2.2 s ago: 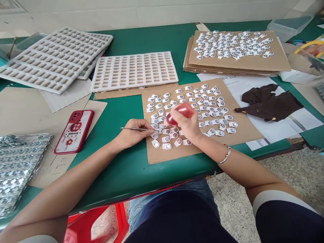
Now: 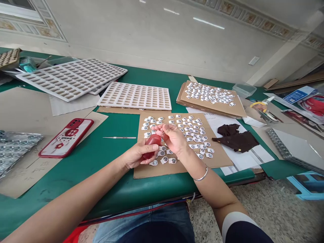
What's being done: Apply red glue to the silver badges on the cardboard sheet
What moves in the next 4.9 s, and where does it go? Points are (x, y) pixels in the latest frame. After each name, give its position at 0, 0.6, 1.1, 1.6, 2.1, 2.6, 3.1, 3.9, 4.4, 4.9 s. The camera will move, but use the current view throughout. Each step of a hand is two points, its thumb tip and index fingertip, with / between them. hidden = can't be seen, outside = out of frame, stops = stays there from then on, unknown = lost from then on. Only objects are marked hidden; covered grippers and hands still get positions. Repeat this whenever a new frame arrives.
red glue bottle: (152, 143) (147, 134) (144, 131) (128, 123) (130, 127) stops
white slotted tray: (71, 78) (71, 78) (71, 78) (71, 78) (71, 78) (71, 78) (71, 78) (71, 84) (93, 81) (87, 84)
small glue nozzle tip: (158, 130) (172, 120) (173, 120) (173, 120) (153, 132) hidden hidden hidden hidden hidden
left hand: (159, 145)/(160, 147) (157, 139)/(153, 136) (153, 133)/(151, 131) (138, 126)/(131, 121) (118, 137)/(118, 132) (120, 152)/(123, 148) outside outside outside outside
right hand: (163, 124)/(160, 128) (179, 114)/(176, 116) (179, 116)/(175, 117) (176, 117)/(174, 118) (154, 129)/(151, 134) (122, 141)/(121, 145) (62, 147)/(59, 152) outside (3, 84)/(15, 84) outside/(1, 68)

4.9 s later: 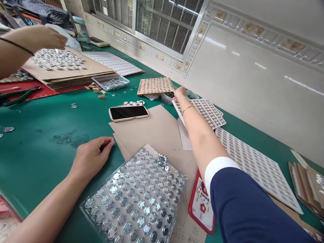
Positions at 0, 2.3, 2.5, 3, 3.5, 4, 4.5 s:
metal tweezers: hidden hidden hidden outside outside (265, 242) (262, 232)
small glue nozzle tip: hidden hidden outside outside outside (297, 231) hidden

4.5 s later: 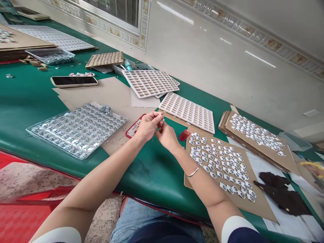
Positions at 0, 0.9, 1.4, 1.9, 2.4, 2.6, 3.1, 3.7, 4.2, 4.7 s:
metal tweezers: (156, 132) (177, 126) (177, 129) (174, 131) (173, 135) (184, 147) (224, 150) (215, 154) (213, 155) (212, 153)
left hand: (163, 115)/(162, 115) (183, 118)/(180, 116) (183, 120)/(181, 118) (175, 114)/(172, 114) (175, 115)/(174, 115) (189, 123)/(188, 122) (193, 145)/(192, 143) (192, 148)/(191, 146) (193, 148)/(193, 147) (190, 146)/(191, 146)
right hand: (158, 131)/(157, 129) (177, 131)/(179, 122) (177, 133)/(180, 125) (171, 136)/(175, 127) (172, 144)/(170, 147) (182, 155)/(178, 154) (220, 151)/(215, 146) (210, 152)/(204, 151) stops

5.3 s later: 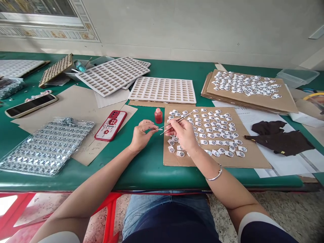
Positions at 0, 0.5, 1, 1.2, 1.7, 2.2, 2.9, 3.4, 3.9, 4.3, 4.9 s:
metal tweezers: (176, 122) (174, 124) (170, 129) (169, 131) (171, 129) (168, 131) (170, 132) (172, 128) (170, 130) (179, 123) (307, 145)
left hand: (158, 129)/(158, 129) (159, 130)/(159, 129) (159, 130)/(159, 130) (159, 131)/(159, 131) (159, 131)/(159, 131) (156, 131)/(157, 132) (158, 131)/(158, 131) (156, 128)/(155, 129) (158, 130)/(157, 131) (153, 128)/(154, 129) (178, 126)/(181, 124)
right hand: (171, 120)/(169, 123) (169, 125)/(167, 123) (163, 132)/(159, 132) (162, 132)/(159, 135) (165, 130)/(161, 132) (163, 132)/(160, 134) (162, 133)/(159, 134) (167, 129)/(164, 131) (162, 132)/(159, 133) (170, 124)/(168, 126) (318, 142)/(304, 139)

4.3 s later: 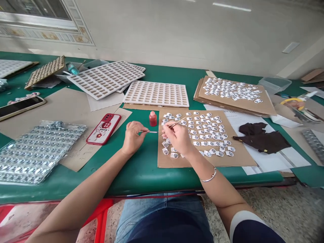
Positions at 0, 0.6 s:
metal tweezers: (172, 126) (281, 143)
left hand: (147, 131)/(148, 132) (171, 129)/(174, 127)
right hand: (164, 127)/(162, 128) (289, 140)/(279, 138)

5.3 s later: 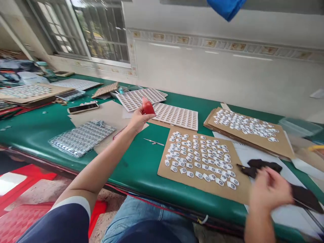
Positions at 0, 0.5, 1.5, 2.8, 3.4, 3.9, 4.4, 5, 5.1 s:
red glue bottle: (147, 107) (143, 122) (151, 132) hidden (239, 154) (248, 157) (262, 156) (264, 158) (264, 158)
small glue nozzle tip: (153, 143) (153, 143) (162, 132) hidden hidden hidden hidden (280, 161) (280, 161)
left hand: (156, 117)/(152, 110) (150, 127)/(148, 123) (151, 137)/(150, 133) unknown
right hand: (265, 173)/(268, 169) (163, 144)/(161, 147) (163, 130)/(163, 132) (321, 190)/(312, 184) (292, 192)/(287, 190) (307, 185)/(300, 181) (291, 161)/(286, 158) (282, 159)/(276, 156) (281, 159)/(275, 156)

